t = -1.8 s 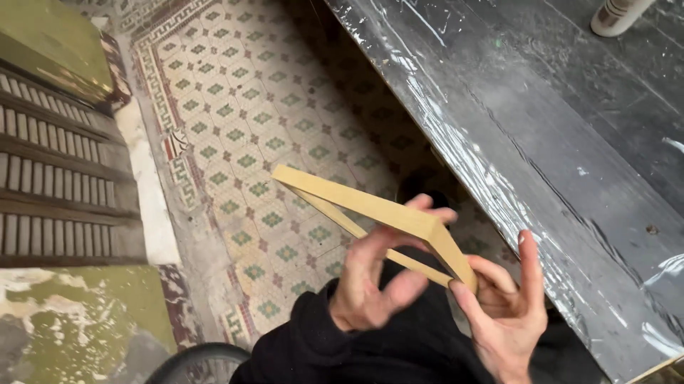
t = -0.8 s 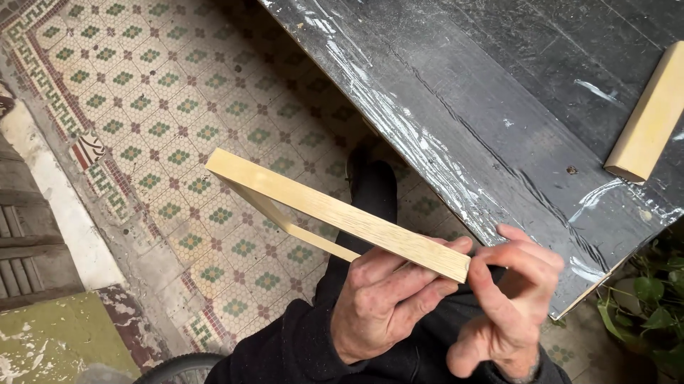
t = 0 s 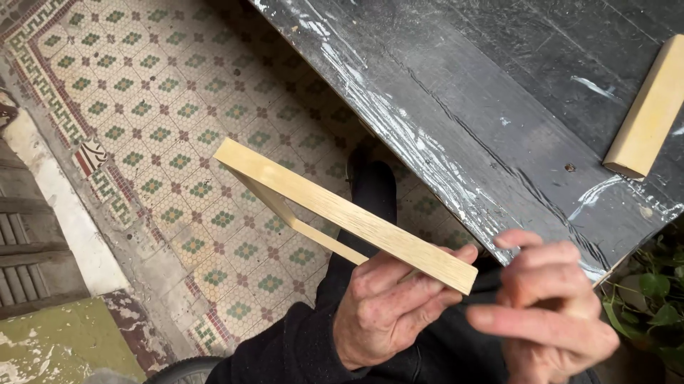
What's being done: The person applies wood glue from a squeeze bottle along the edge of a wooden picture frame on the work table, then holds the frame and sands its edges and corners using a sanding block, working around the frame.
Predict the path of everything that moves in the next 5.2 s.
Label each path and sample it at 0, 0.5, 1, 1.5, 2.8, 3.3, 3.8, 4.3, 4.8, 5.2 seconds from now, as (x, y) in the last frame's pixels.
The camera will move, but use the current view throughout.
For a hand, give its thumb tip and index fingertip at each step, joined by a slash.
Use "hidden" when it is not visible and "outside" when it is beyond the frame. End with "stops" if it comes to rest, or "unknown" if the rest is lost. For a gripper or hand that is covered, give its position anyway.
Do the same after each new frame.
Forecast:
rectangular wooden picture frame: (340, 224) (345, 225) (352, 223) (356, 222) (335, 224) (335, 227) (342, 224) (340, 223) (318, 235) (314, 229)
left hand: (457, 291)/(467, 257) (459, 293)/(466, 261) (460, 297)/(467, 262) (467, 300)/(476, 269) (461, 282)/(463, 248) (462, 281)/(464, 246) (463, 288)/(469, 257) (458, 286)/(464, 253) (458, 275)/(471, 245) (386, 293)/(374, 209)
right hand: (477, 341)/(479, 298) outside/(489, 267) outside/(492, 256) outside/(487, 278) (442, 383)/(567, 316) (492, 333)/(478, 275) (506, 380)/(498, 261) (510, 361)/(500, 289) (360, 267)/(406, 175) (413, 273)/(501, 207)

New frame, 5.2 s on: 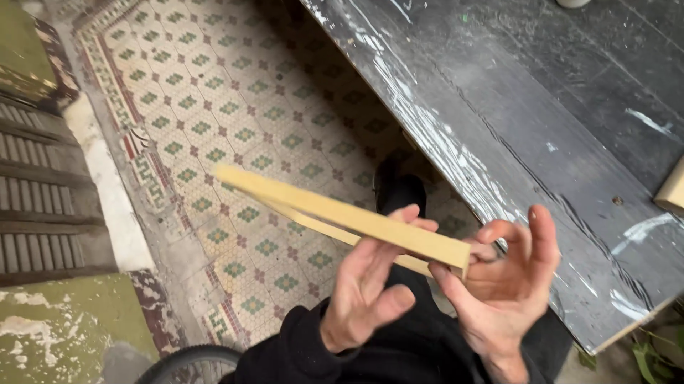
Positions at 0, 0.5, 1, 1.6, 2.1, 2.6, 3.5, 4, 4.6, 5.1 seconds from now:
rectangular wooden picture frame: (347, 224) (324, 211) (324, 197) (343, 197) (330, 187) (335, 231) (394, 237) stops
left hand: (417, 291)/(409, 209) (460, 290)/(450, 247) (463, 286)/(457, 258) (473, 295)/(469, 257) (484, 286)/(485, 267) (455, 290)/(461, 253) (476, 294)/(468, 245) (468, 299)/(466, 247) stops
right hand: (439, 278)/(537, 220) (494, 355)/(530, 271) (508, 361)/(512, 303) outside/(512, 318) (513, 349)/(575, 269) (422, 254)/(514, 179) (489, 352)/(533, 276) (539, 352)/(516, 293) (535, 378)/(509, 317) (536, 328)/(519, 308)

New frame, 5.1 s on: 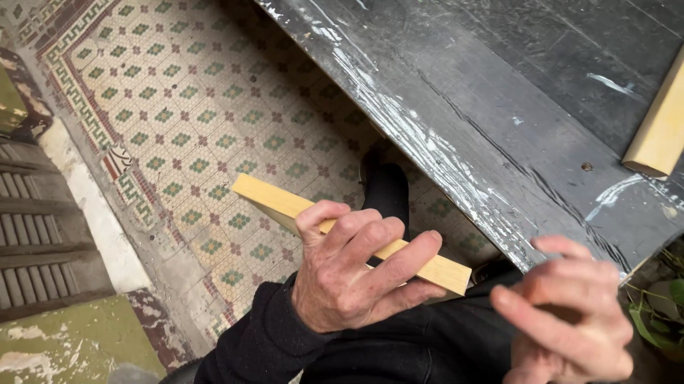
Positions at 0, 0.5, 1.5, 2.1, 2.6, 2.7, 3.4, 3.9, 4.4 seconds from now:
rectangular wooden picture frame: (351, 237) (353, 237) (345, 227) (490, 122) (486, 149) (512, 150) (512, 150) (512, 150) (513, 158)
yellow sanding block: (659, 115) (659, 115) (659, 115) (659, 115) (659, 115) (659, 115) (659, 115) (659, 115) outside
left hand: (446, 288)/(433, 237) (450, 289)/(437, 241) (435, 279)/(428, 232) (537, 228)/(515, 203) (502, 253)/(518, 245) (547, 249)/(571, 246) (466, 211)/(514, 140) (488, 346)/(512, 300) (466, 267)/(498, 258)
right hand: (510, 311)/(494, 292) (497, 334)/(486, 322) (507, 347)/(505, 347) (452, 323)/(450, 279) outside/(565, 303) outside/(564, 301) (447, 364)/(485, 249) (515, 235)/(557, 185) (669, 209)/outside

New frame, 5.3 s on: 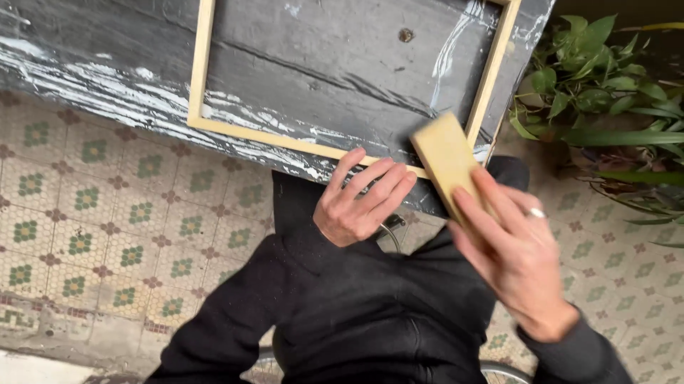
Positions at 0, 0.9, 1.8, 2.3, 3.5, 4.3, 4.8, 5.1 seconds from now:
rectangular wooden picture frame: (347, 59) (366, 79) (361, 98) (380, 103) (349, 77) (356, 62) stops
yellow sanding block: (457, 181) (503, 173) (533, 189) (503, 185) (474, 170) (462, 152) (478, 156) (451, 166)
left hand: (397, 192)/(412, 176) (386, 187)/(401, 180) (373, 239)/(388, 228) (393, 246)/(406, 238) (379, 194)/(393, 181) (378, 189)/(398, 174) (385, 191)/(400, 176) (379, 204)/(400, 185)
right hand: (455, 230)/(459, 190) (498, 211)/(508, 179) (517, 234)/(539, 194) (493, 231)/(508, 192) (466, 207)/(475, 171) (453, 199)/(467, 161) (467, 198)/(481, 160) (445, 210)/(455, 169)

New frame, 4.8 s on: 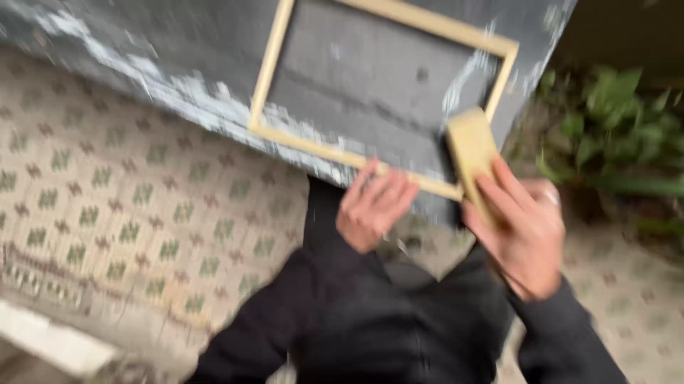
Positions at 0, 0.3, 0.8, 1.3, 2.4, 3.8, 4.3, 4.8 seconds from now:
rectangular wooden picture frame: (383, 87) (380, 85) (381, 89) (379, 92) (374, 94) stops
yellow sanding block: (479, 171) (456, 178) (463, 173) (479, 180) (463, 174) (438, 204) (446, 193) (451, 177)
left hand: (399, 199)/(412, 186) (393, 210)/(412, 194) (392, 214)/(404, 204) (388, 205)/(396, 200) (390, 215)/(397, 202) (390, 209)/(393, 202) (391, 209)/(391, 208) (390, 214)/(389, 210)
right hand: (470, 210)/(483, 176) (451, 221)/(460, 183) (464, 216)/(470, 179) (477, 218)/(486, 182) (463, 214)/(470, 178) (445, 245)/(440, 209) (460, 243)/(452, 204) (455, 221)/(462, 180)

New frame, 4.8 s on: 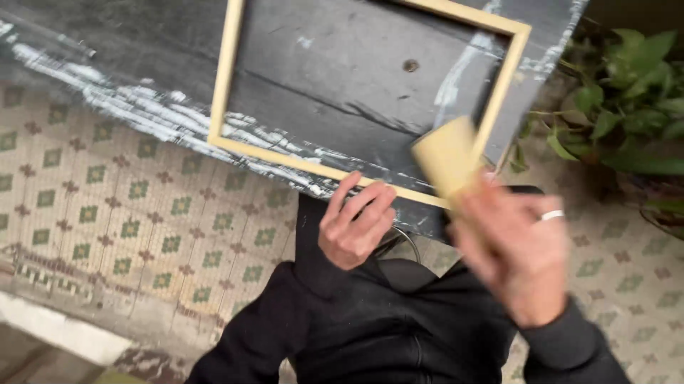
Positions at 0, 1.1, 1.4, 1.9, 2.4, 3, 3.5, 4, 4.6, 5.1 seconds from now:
rectangular wooden picture frame: (367, 85) (362, 101) (373, 84) (378, 77) (387, 98) (395, 75) (408, 72) (403, 74) (407, 72) (411, 67)
yellow sanding block: (460, 183) (444, 223) (469, 232) (551, 256) (590, 265) (474, 186) (502, 203) (490, 210) (456, 193) (468, 188)
left hand: (390, 221)/(388, 216) (387, 223)/(390, 213) (413, 236)/(395, 206) (465, 259)/(459, 205) (468, 177)/(479, 135) (402, 222)/(416, 200) (404, 208)/(416, 204) (400, 209)/(410, 202) (399, 222)/(402, 220) (398, 217)/(407, 216)
right hand: (462, 232)/(472, 191) (454, 266)/(451, 230) (478, 279)/(481, 242) (537, 279)/(566, 249) (608, 275)/(605, 233) (470, 235)/(476, 202) (489, 246)/(488, 213) (480, 246)/(479, 216) (463, 252)/(459, 220) (471, 249)/(467, 215)

